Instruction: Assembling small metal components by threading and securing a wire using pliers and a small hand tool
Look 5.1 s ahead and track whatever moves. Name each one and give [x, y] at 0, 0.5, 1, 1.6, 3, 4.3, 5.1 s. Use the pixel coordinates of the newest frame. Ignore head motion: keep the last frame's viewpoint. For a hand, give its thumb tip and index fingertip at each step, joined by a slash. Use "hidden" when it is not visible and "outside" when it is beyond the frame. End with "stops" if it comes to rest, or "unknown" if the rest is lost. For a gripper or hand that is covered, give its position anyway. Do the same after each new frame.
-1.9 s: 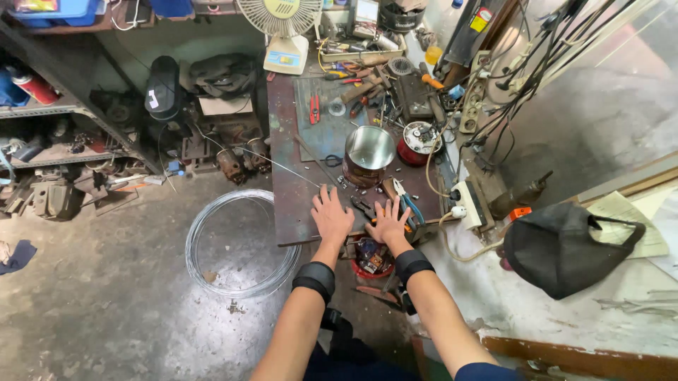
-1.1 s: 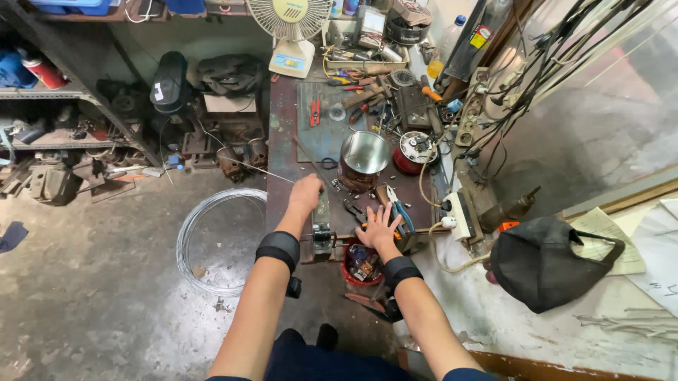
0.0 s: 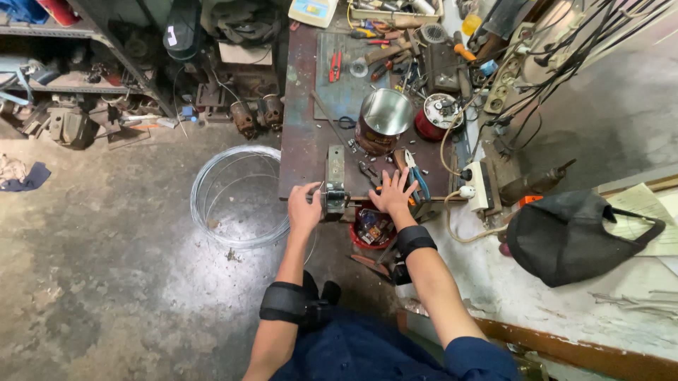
thin steel wire strand: [314, 190] [305, 197] [274, 183] [250, 187] [313, 201] [322, 202] [324, 200]
left hand: [318, 192]/[318, 183] [310, 197]/[310, 190] [280, 184]/[285, 180] [261, 182]/[261, 178] [319, 200]/[318, 196] [330, 202]/[331, 195] [332, 200]/[332, 191]
right hand: [370, 193]/[386, 170] [367, 193]/[383, 171] [369, 193]/[385, 171] [367, 193]/[384, 171] [368, 194]/[384, 172] [355, 207]/[359, 197] [359, 207]/[362, 185]

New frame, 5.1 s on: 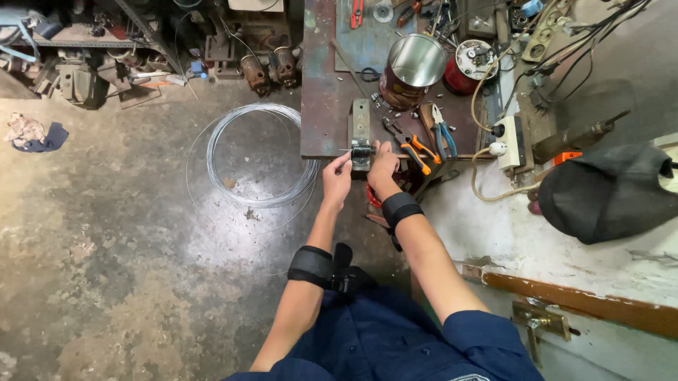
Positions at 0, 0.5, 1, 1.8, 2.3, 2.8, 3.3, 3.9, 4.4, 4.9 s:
metal crank winding rod: [375, 150] [370, 147] [369, 148] [366, 147] [367, 151] [367, 155] [369, 168] [374, 144] [368, 138] [369, 166]
right hand: [377, 169]/[380, 145] [372, 142]/[376, 131] [363, 149]/[372, 131] [364, 155]/[369, 134] [364, 170]/[370, 146] [364, 168]/[373, 148] [375, 187]/[375, 184] [386, 133]/[385, 128] [373, 127]/[373, 124] [374, 181]/[373, 179]

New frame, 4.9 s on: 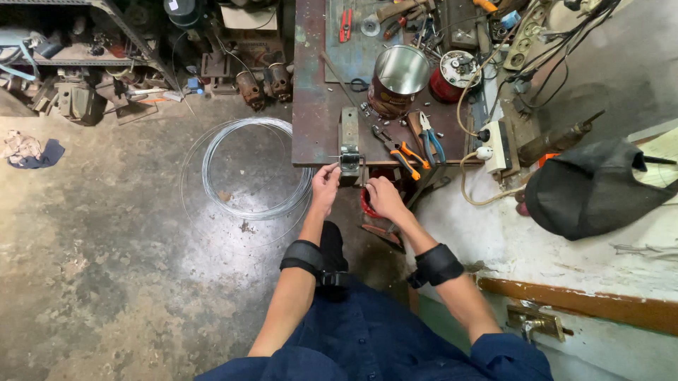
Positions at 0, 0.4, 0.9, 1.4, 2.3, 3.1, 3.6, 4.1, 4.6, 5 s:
metal crank winding rod: [362, 171] [368, 152] [363, 154] [366, 171] [363, 145] [371, 155] [363, 151] [367, 169] [368, 142] [362, 161]
right hand: [368, 185]/[367, 184] [379, 145]/[378, 141] [368, 151]/[369, 149] [375, 188]/[375, 182] [371, 134]/[370, 130] [380, 153]/[380, 150] [367, 148]/[368, 144] [373, 187]/[378, 178] [374, 126]/[376, 123] [369, 174]/[367, 159]

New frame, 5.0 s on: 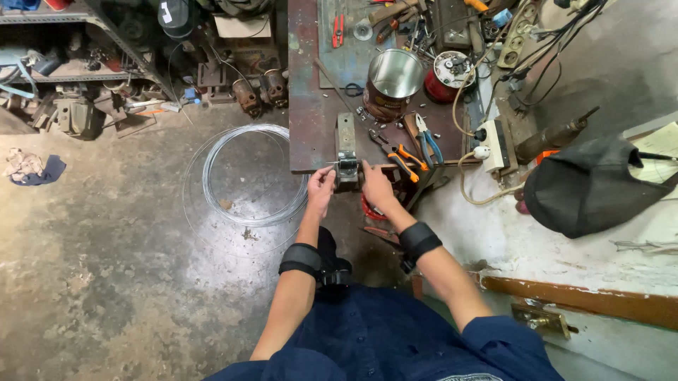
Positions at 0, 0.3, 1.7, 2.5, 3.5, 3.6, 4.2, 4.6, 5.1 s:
metal crank winding rod: [359, 165] [360, 175] [363, 170] [358, 157] [357, 146] [358, 148] [363, 165] [361, 142] [358, 164]
right hand: [367, 178]/[363, 163] [366, 193]/[367, 187] [375, 178]/[371, 175] [362, 149]/[362, 149] [364, 125]/[365, 129] [362, 138]/[364, 140] [372, 167]/[376, 174] [367, 121]/[370, 127] [361, 167]/[362, 168]

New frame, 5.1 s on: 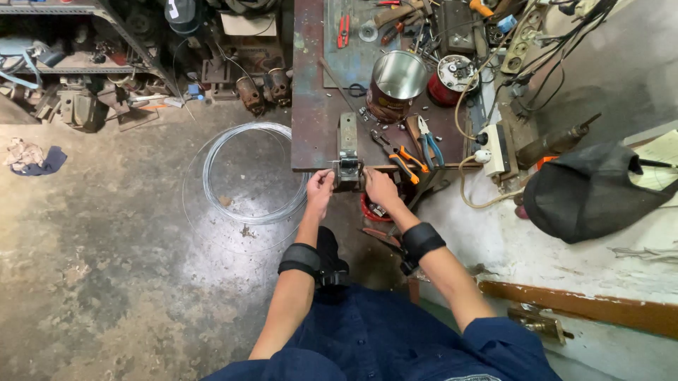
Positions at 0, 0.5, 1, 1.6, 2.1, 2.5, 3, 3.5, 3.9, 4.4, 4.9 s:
metal crank winding rod: [361, 167] [365, 168] [360, 146] [363, 177] [371, 154] [362, 156] [361, 179] [367, 154] [361, 160] [365, 169] [360, 156]
right hand: [365, 170]/[365, 171] [374, 164]/[376, 172] [362, 125]/[363, 130] [367, 184]/[369, 191] [377, 135]/[380, 146] [364, 137]/[367, 146] [366, 186]/[369, 193] [374, 143]/[377, 151] [367, 156]/[365, 151] [374, 174]/[377, 174] [366, 152]/[365, 150]

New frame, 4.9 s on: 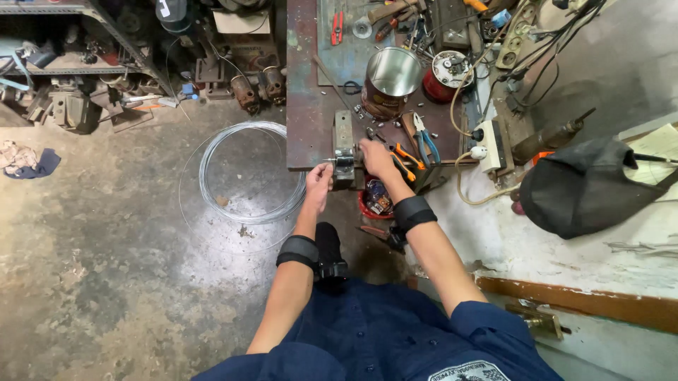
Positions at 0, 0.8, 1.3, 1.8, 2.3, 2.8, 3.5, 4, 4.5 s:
metal crank winding rod: [357, 152] [361, 143] [356, 172] [361, 143] [360, 169] [364, 144] [363, 172] [361, 141] [360, 161]
right hand: [363, 148]/[362, 146] [371, 130]/[368, 123] [367, 188]/[365, 182] [371, 130]/[368, 123] [368, 186]/[368, 180] [375, 131]/[373, 125] [373, 187]/[373, 181] [369, 125]/[369, 123] [364, 159]/[365, 162]

